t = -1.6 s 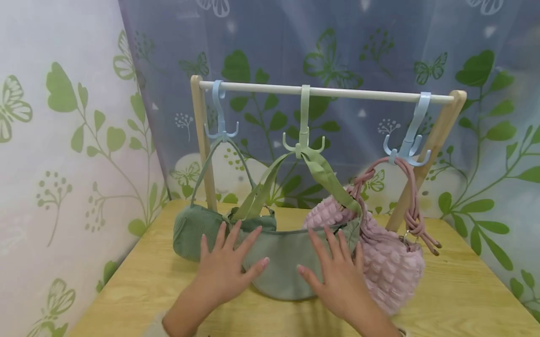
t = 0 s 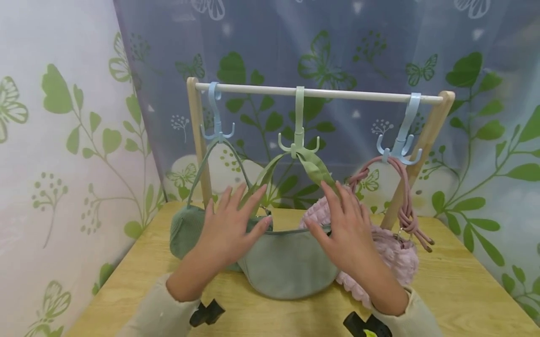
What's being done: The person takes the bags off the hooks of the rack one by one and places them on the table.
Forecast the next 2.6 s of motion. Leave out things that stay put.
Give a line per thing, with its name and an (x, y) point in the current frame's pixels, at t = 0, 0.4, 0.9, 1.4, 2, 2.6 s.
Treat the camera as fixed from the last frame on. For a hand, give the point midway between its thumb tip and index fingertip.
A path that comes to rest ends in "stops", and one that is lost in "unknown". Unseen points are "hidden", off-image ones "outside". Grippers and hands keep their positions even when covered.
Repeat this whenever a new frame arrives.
left hand: (269, 200) (270, 187) (270, 167) (274, 148) (279, 119) (296, 98)
right hand: (313, 198) (314, 188) (313, 176) (313, 168) (312, 160) (309, 159)

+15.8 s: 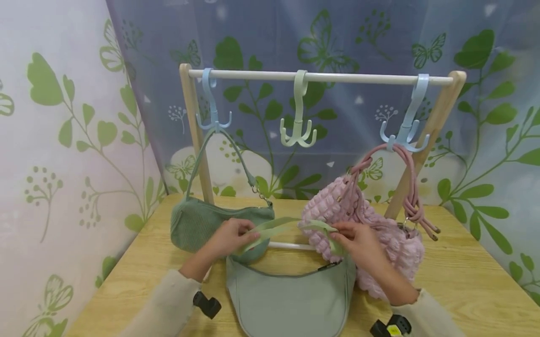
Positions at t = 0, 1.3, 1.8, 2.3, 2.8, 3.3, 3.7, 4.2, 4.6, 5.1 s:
left hand: (261, 233) (268, 247) (269, 239) (276, 234) (298, 224) (318, 192) (339, 164) (359, 150) (365, 141) (371, 141)
right hand: (328, 228) (320, 240) (319, 239) (327, 232) (351, 203) (358, 176) (367, 161) (401, 119) (419, 81) (407, 74)

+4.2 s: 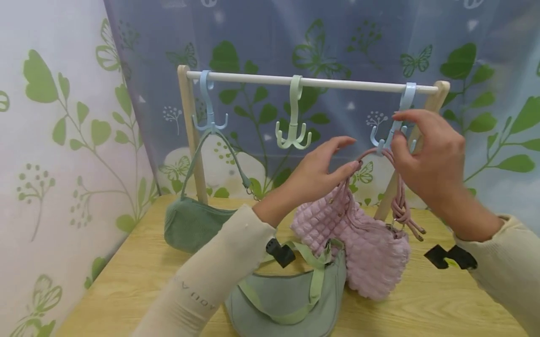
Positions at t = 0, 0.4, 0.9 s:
left hand: (351, 153) (356, 144) (362, 144)
right hand: (390, 125) (407, 89) (396, 82)

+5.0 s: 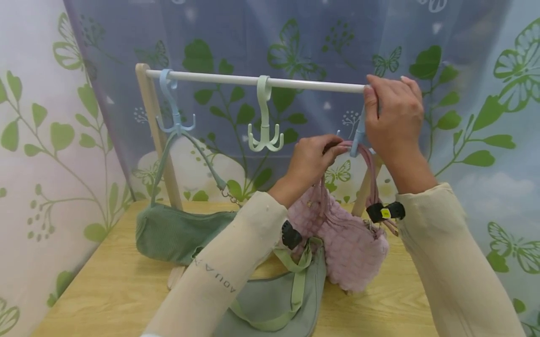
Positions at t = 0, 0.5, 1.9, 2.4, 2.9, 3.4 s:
pink quilted handbag: (334, 231) (337, 230) (332, 226) (325, 228) (315, 239) (302, 243)
left hand: (344, 148) (344, 143) (338, 134) (335, 137) (329, 146) (313, 141)

